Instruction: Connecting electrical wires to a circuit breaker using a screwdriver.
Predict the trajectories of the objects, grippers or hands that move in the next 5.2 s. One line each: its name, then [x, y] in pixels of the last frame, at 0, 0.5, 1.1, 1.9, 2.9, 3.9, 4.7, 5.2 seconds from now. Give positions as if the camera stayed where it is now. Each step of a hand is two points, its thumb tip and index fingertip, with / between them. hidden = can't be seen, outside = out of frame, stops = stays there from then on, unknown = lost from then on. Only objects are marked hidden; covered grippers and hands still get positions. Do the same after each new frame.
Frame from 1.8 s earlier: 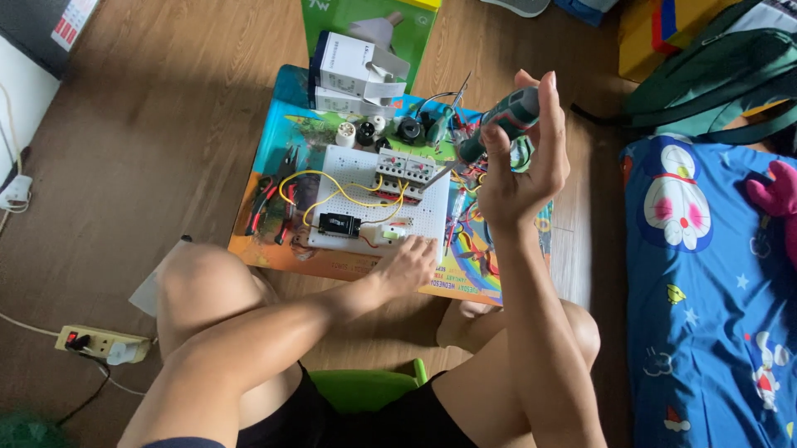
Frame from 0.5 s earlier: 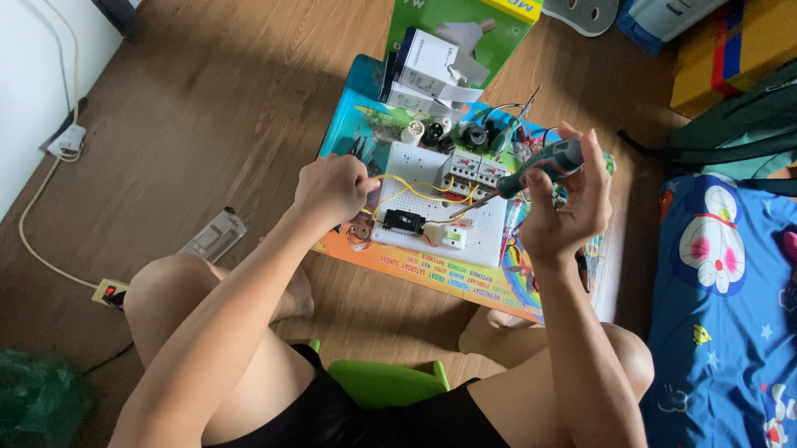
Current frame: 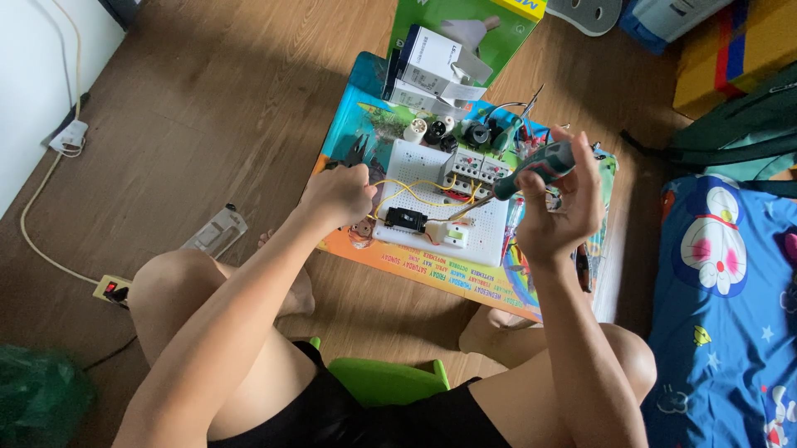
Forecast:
green and grey screwdriver: [521, 179] [466, 191] [422, 185] [409, 169] [415, 178] [422, 176] stops
left hand: [368, 185]/[360, 195] [370, 199]/[371, 193] [361, 194]/[365, 196] [367, 203]/[373, 201] [378, 204]/[380, 208] [369, 205]/[382, 206] [370, 204]/[388, 202] [375, 210]/[400, 193]
right hand: [524, 173]/[582, 136] [464, 194]/[522, 160] [418, 192]/[461, 156] [418, 166]/[421, 126] [420, 174]/[428, 144] [437, 179]/[447, 130] [440, 179]/[435, 137] [430, 185]/[427, 150]

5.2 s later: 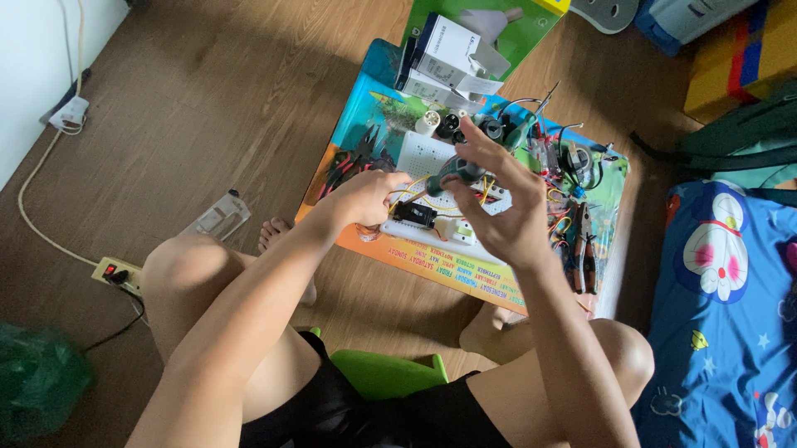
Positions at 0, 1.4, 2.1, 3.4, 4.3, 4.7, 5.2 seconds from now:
left hand: [387, 204]/[412, 187] [385, 203]/[414, 171] [381, 203]/[411, 176] [388, 199]/[392, 203] [383, 198]/[378, 207] stops
right hand: [453, 183]/[454, 147] [450, 179]/[472, 140] [462, 179]/[476, 138] [474, 180]/[476, 138] [471, 184]/[467, 145] [442, 191]/[463, 148] [449, 181]/[465, 149]

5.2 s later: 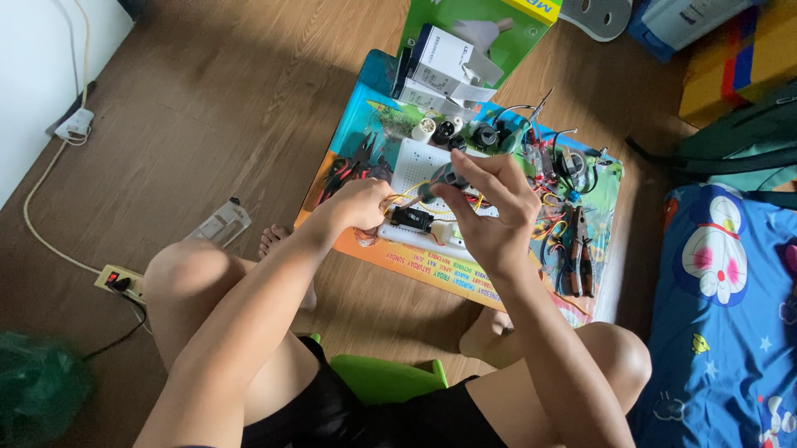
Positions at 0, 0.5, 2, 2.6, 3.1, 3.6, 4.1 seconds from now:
right hand: [441, 186]/[455, 155] [451, 182]/[469, 149] [456, 185]/[450, 158] [455, 184]/[450, 147] [452, 191]/[450, 150] [458, 178]/[460, 136] [444, 181]/[457, 146]

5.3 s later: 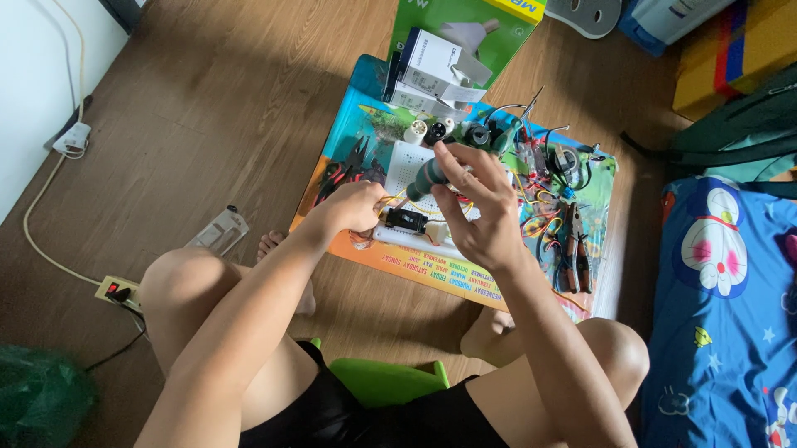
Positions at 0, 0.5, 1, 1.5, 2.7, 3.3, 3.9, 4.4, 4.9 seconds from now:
green and grey screwdriver: [425, 180] [424, 183] [420, 186] [416, 189] [416, 185] [416, 191] stops
right hand: [437, 183]/[435, 146] [424, 185]/[436, 149] [427, 191]/[423, 153] [425, 200]/[414, 153] [409, 187]/[418, 149] [416, 201]/[413, 168] [409, 201]/[418, 168] [410, 192]/[416, 163] [410, 204]/[406, 171]

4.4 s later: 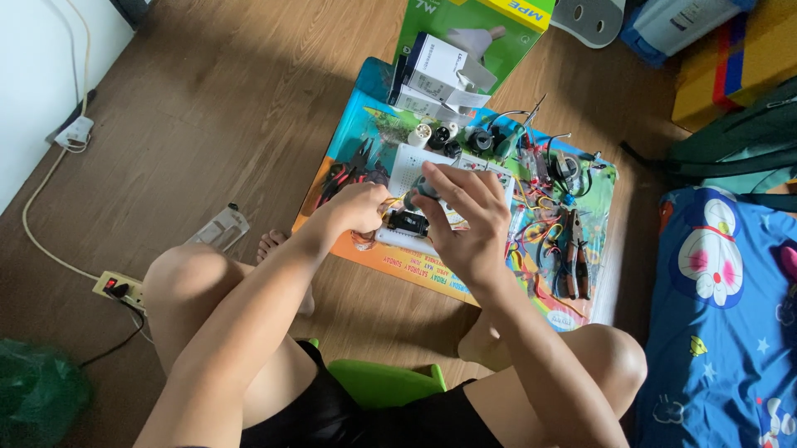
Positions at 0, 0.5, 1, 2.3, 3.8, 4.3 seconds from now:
green and grey screwdriver: [420, 192] [421, 196] [433, 194] [438, 197] [427, 202] [412, 194]
left hand: [378, 216]/[380, 217] [376, 218]/[388, 214] [386, 245]/[399, 203] [407, 237]/[388, 220] [404, 239]/[393, 216] [401, 234]/[396, 216]
right hand: [416, 193]/[423, 165] [416, 205]/[414, 173] [426, 196]/[434, 170] [427, 201]/[442, 171] [417, 216]/[419, 180] [389, 193]/[411, 165]

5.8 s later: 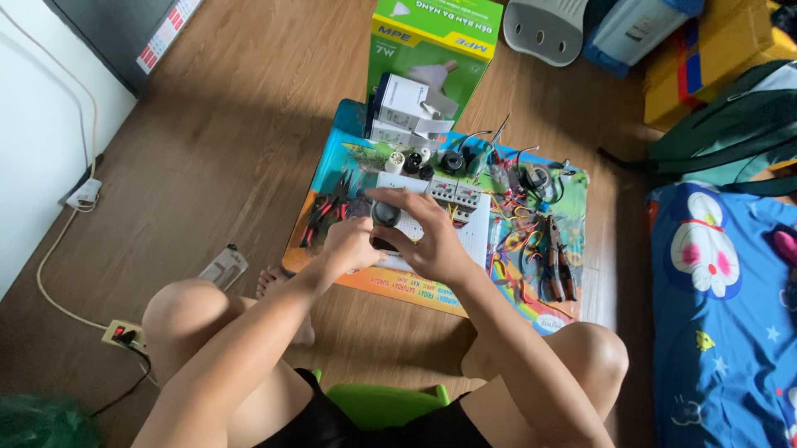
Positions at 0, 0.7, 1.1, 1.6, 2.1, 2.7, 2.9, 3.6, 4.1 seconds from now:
green and grey screwdriver: [386, 213] [396, 200] [392, 208] [398, 203] [389, 199] [384, 208] [391, 202] [378, 209] [383, 208]
right hand: [372, 229]/[370, 192] [383, 205]/[391, 175] [373, 217]/[385, 181] [384, 215]/[383, 180] [376, 204]/[387, 173] [382, 223]/[367, 190] [381, 216]/[383, 179] [364, 221]/[366, 184] [374, 223]/[370, 181]

